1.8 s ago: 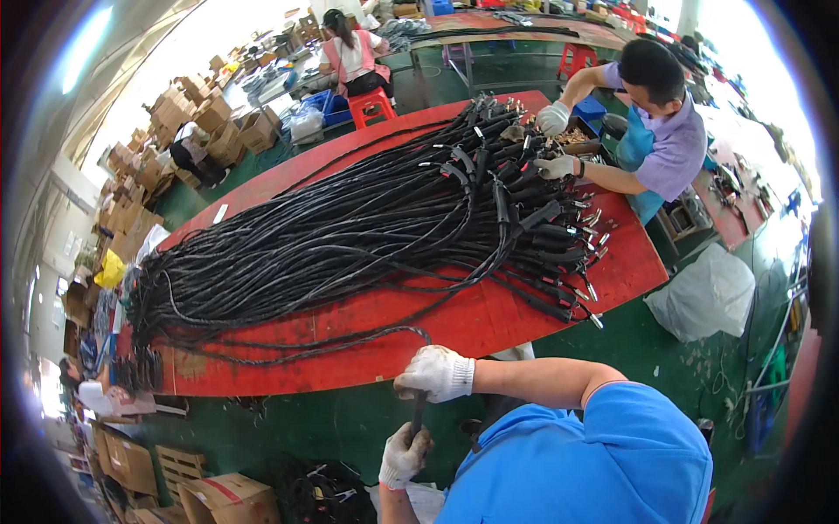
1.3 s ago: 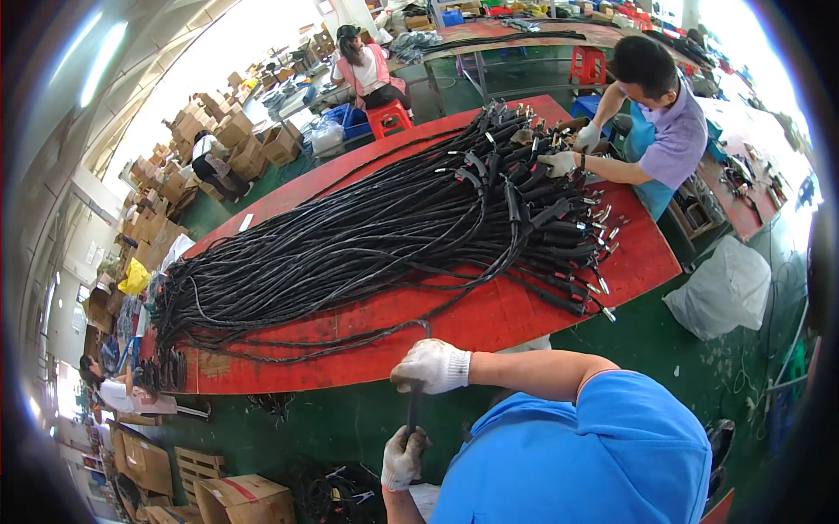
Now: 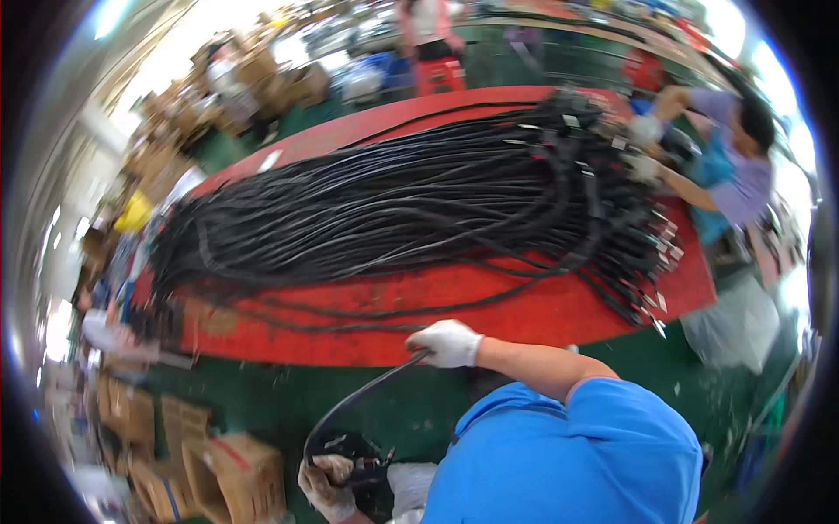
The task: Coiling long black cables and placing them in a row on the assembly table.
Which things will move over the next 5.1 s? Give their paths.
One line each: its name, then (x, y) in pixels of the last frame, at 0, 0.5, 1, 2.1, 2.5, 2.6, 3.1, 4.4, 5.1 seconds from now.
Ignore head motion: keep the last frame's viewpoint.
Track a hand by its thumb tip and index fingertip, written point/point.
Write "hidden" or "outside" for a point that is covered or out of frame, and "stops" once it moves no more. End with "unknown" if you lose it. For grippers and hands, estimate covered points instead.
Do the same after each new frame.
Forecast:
long black welding torch cable: (387, 330) (336, 352) (260, 375) (210, 385) (186, 383) (182, 375) (175, 372) (144, 371) (163, 352)
left hand: (305, 469)/(330, 466) (219, 451)/(242, 448) (197, 496)/(211, 495) (181, 392)/(190, 385) (161, 375)/(179, 376) (157, 370)/(177, 371) (150, 368)/(164, 365) (130, 412)/(139, 418) (144, 357)/(158, 360)
right hand: (424, 356)/(415, 346) (399, 333)/(394, 326) (342, 335)/(336, 323) (186, 385)/(184, 384) (172, 362)/(173, 363) (169, 358)/(169, 360) (154, 364)/(158, 363) (216, 295)/(210, 286) (191, 344)/(197, 347)

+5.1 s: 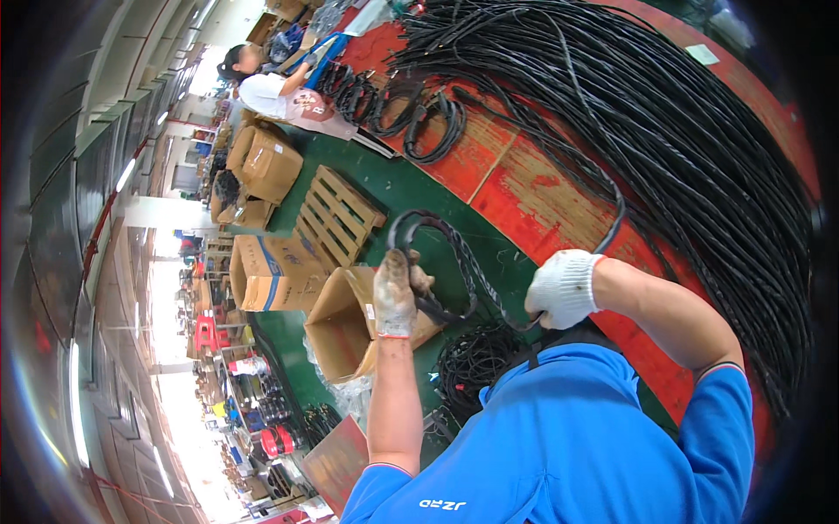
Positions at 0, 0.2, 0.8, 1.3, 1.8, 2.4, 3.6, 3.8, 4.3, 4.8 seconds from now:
long black welding torch cable: (452, 269) (487, 285) (533, 312) (405, 330) (343, 357) (455, 316) (517, 314) (485, 299) (497, 283) (494, 240)
left hand: (390, 254)/(415, 259) (458, 256)/(475, 267) (536, 342)/(531, 335) (357, 407)/(360, 396) (324, 382)/(337, 394) (460, 315)/(470, 314) (494, 354)/(503, 341) (471, 335)/(473, 330) (485, 322)/(489, 316) (471, 253)/(483, 245)
right hand: (552, 316)/(549, 314) (533, 328)/(527, 318) (556, 309)/(550, 279) (583, 193)/(581, 189) (504, 249)/(491, 242) (499, 350)/(496, 346) (550, 302)/(553, 290) (521, 298)/(537, 287) (515, 272)/(528, 260) (543, 246)/(550, 238)

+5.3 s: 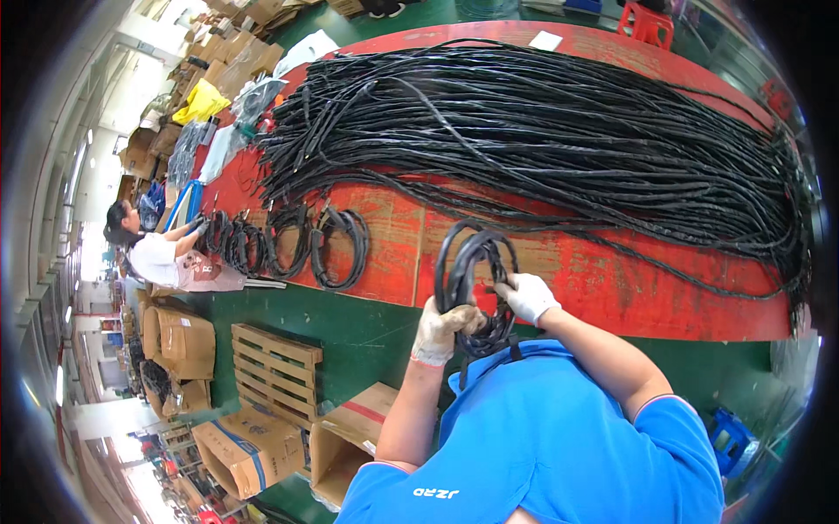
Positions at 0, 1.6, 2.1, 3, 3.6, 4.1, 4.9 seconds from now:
long black welding torch cable: (476, 286) (428, 263) (420, 262) (392, 245) (383, 251) stops
left hand: (470, 310)/(472, 302) (409, 287)/(388, 261) (422, 287)/(411, 264) (421, 272)/(408, 262) (471, 281)/(455, 258) (590, 294)/(585, 268) (591, 236)/(579, 225)
right hand: (500, 285)/(503, 285) (502, 304)/(508, 300) (515, 299)/(519, 298) (574, 325)/(575, 325) (605, 391)/(604, 389) (612, 440)/(607, 440) (689, 411)/(684, 411)

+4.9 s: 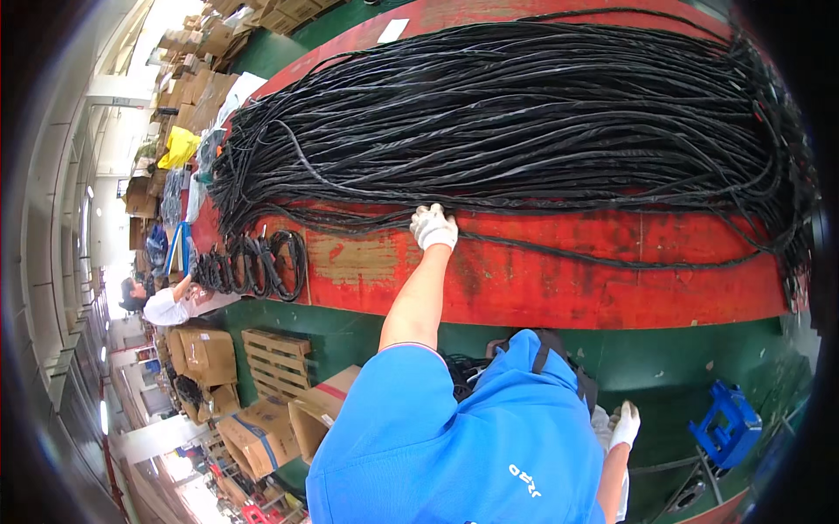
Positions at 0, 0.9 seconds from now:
long black welding torch cable: (478, 237) (593, 263)
left hand: (449, 219)/(435, 210) (568, 241)/(548, 219)

